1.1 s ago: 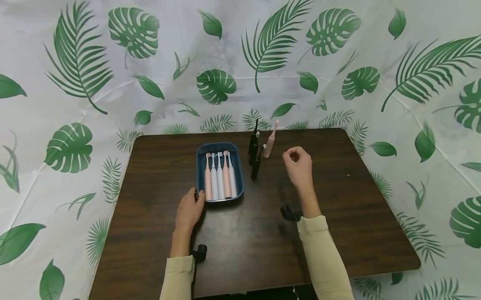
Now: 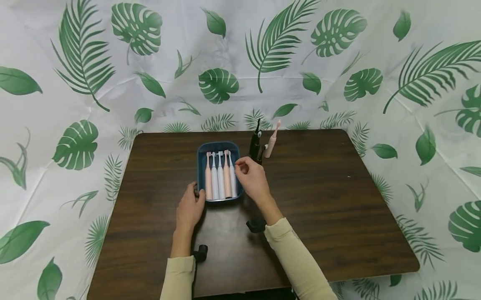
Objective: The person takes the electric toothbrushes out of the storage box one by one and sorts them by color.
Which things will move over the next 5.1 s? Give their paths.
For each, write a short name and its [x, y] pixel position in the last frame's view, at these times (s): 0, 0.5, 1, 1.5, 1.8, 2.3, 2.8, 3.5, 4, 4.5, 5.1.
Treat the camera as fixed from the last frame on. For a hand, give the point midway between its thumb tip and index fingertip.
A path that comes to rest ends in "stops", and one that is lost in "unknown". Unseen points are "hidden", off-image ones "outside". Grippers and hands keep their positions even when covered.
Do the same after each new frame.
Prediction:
pink electric toothbrush: [227, 176] [227, 176] [226, 170] [227, 170] [227, 170] [226, 170] [224, 170] [221, 168] [223, 162] [236, 164] [257, 169]
right hand: [238, 165] [228, 175] [228, 178] [230, 179] [230, 180] [230, 179] [229, 179] [226, 179] [227, 172] [240, 175] [258, 178]

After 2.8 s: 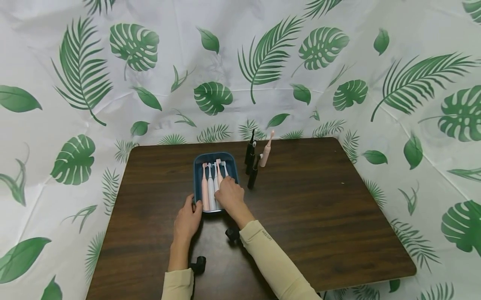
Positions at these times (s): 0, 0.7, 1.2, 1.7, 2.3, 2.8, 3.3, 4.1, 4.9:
pink electric toothbrush: [219, 178] [216, 176] [218, 170] [232, 171] [251, 176] [265, 173] [267, 166] [267, 161] [267, 159]
right hand: [225, 187] [222, 187] [223, 180] [235, 182] [253, 184] [266, 181] [269, 172] [268, 166] [268, 164]

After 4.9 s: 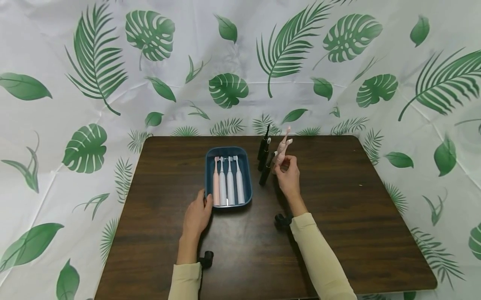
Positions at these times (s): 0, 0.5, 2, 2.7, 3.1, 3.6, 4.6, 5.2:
right hand: [282, 162] [284, 164] [241, 180] [218, 187] [217, 191] [218, 191] [218, 187] [216, 187]

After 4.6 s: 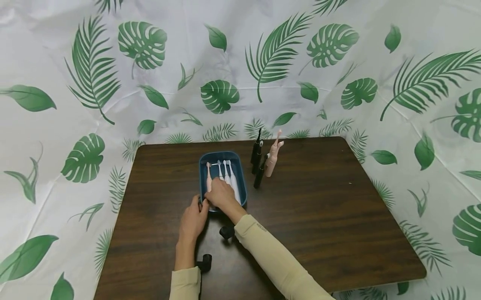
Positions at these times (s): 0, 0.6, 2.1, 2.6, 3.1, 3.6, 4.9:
pink electric toothbrush: [209, 183] [208, 182] [228, 169] [244, 171] [266, 173] [276, 170] [276, 168]
right hand: [212, 190] [210, 191] [232, 178] [246, 181] [267, 180] [277, 175] [277, 174]

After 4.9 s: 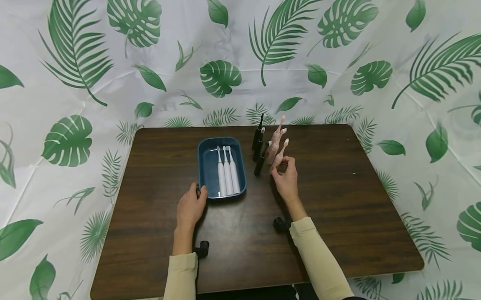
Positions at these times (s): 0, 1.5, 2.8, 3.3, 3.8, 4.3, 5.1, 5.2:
white electric toothbrush: [221, 173] [221, 173] [218, 172] [216, 169] [213, 170] [211, 169] [212, 160] [214, 159]
right hand: [279, 164] [256, 175] [220, 183] [217, 179] [215, 181] [215, 180] [218, 172] [219, 170]

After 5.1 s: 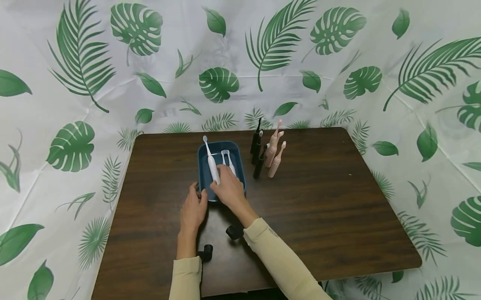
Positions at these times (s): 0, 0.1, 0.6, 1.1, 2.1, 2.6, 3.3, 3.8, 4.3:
white electric toothbrush: [212, 163] [213, 162] [226, 159] [242, 170] [285, 170] [292, 163] [294, 150] [294, 142] [292, 138]
right hand: [218, 174] [219, 173] [232, 171] [247, 178] [286, 179] [292, 172] [293, 156] [293, 147] [291, 144]

